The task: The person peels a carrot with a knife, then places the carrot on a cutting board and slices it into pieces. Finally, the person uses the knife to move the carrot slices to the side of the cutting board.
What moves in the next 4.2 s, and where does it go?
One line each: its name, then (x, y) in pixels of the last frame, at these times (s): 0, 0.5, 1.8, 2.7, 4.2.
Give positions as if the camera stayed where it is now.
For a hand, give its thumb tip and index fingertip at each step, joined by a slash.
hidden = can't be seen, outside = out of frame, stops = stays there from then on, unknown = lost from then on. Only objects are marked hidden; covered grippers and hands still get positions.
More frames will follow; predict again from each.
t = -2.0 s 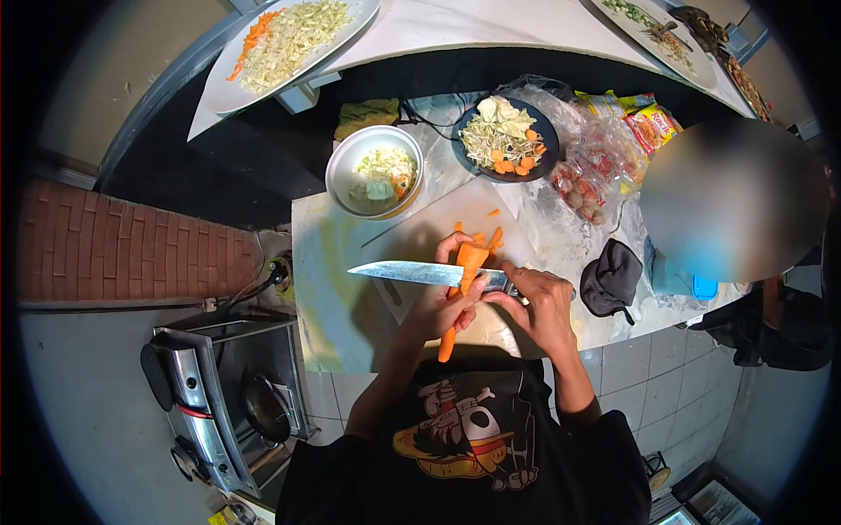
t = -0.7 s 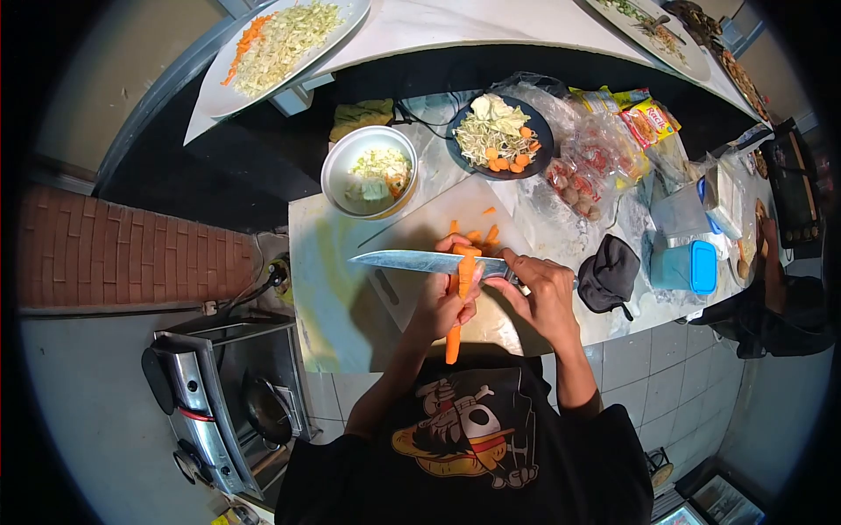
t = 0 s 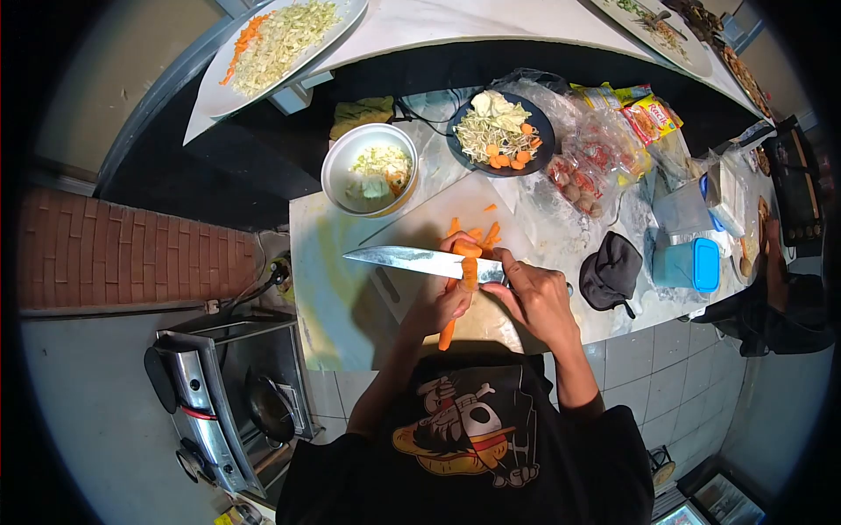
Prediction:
large kitchen knife: (434, 262) (434, 258) (418, 287) (422, 266) (417, 264)
left hand: (475, 264)/(474, 238) (476, 268)/(473, 240) (462, 308)/(458, 240) (461, 277)/(466, 264) (463, 275)/(458, 232)
right hand: (486, 285)/(502, 250) (489, 285)/(504, 248) (474, 301)/(481, 275) (475, 289)/(488, 262) (476, 291)/(484, 255)

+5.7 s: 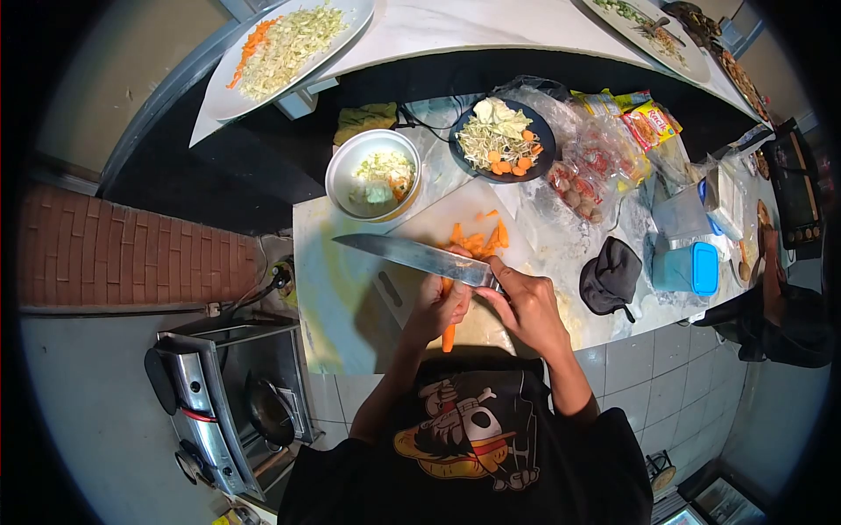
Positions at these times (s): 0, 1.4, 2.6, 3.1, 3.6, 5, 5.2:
large kitchen knife: (423, 259) (513, 217) (493, 221) (484, 229) (486, 257) (447, 264) (468, 252)
whole carrot: (449, 294) (445, 296) (443, 297) (436, 283) (433, 279) (396, 283) (405, 279)
left hand: (467, 276)/(467, 251) (461, 275)/(476, 262) (461, 270)/(473, 255) (415, 237)/(444, 237) (406, 236)/(440, 226) (384, 251)/(403, 241) (405, 257)/(415, 241)
right hand: (482, 288)/(493, 256) (490, 258)/(488, 272) (487, 258)/(486, 261) (489, 265)/(492, 268) (491, 285)/(491, 285) (466, 298)/(475, 297) (481, 289)/(491, 289)

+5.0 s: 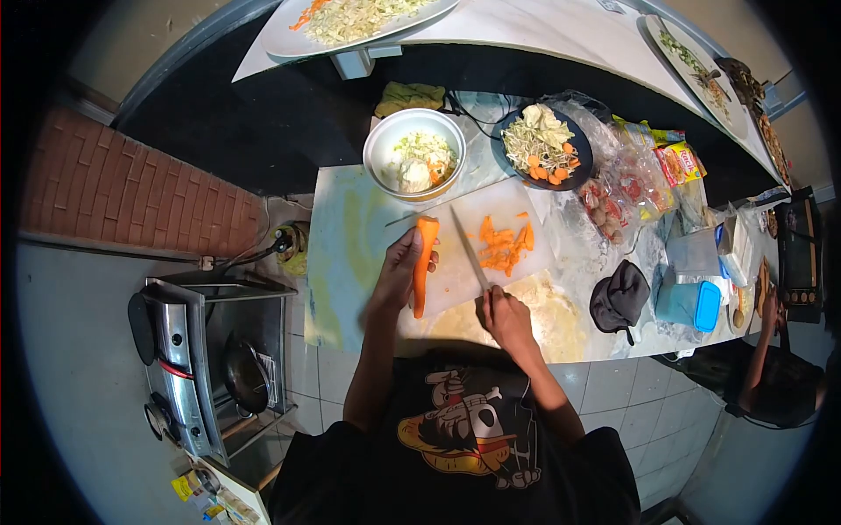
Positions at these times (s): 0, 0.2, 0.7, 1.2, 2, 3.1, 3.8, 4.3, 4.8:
large kitchen knife: (472, 256) (494, 248) (479, 253) (476, 249) (473, 245) (482, 251) (486, 251) (486, 250) (504, 249)
left hand: (417, 231)/(435, 224) (438, 240)/(449, 227) (456, 256)/(464, 232) (456, 256)/(465, 235) (455, 257)/(462, 236) (421, 268)/(420, 246) (460, 258)/(464, 243) (460, 256)/(462, 249) (472, 232)/(470, 228)
right hand: (485, 293)/(492, 293) (501, 286)/(510, 288) (490, 291)/(497, 291) (489, 296)/(499, 283) (480, 302)/(491, 294) (488, 300)/(497, 292) (495, 302)/(500, 258) (493, 295)/(499, 253) (509, 291)/(518, 251)

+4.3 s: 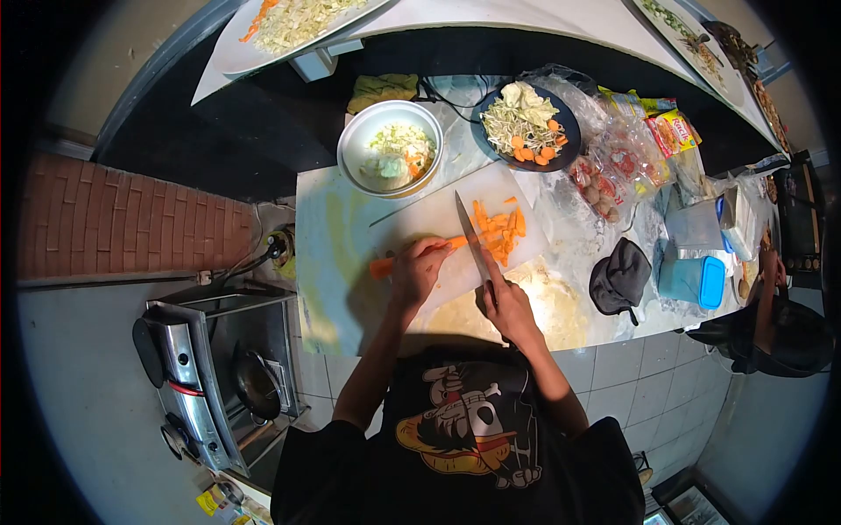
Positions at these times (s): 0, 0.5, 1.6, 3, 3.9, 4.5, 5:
large kitchen knife: (474, 241) (492, 239) (469, 244) (463, 246) stops
left hand: (448, 249)/(449, 242) (457, 226)/(454, 221) (455, 249)/(459, 240) (443, 246)/(456, 236) stops
right hand: (487, 287)/(489, 244) (502, 282)/(508, 241) (488, 297)/(484, 247) (482, 304)/(477, 253) stops

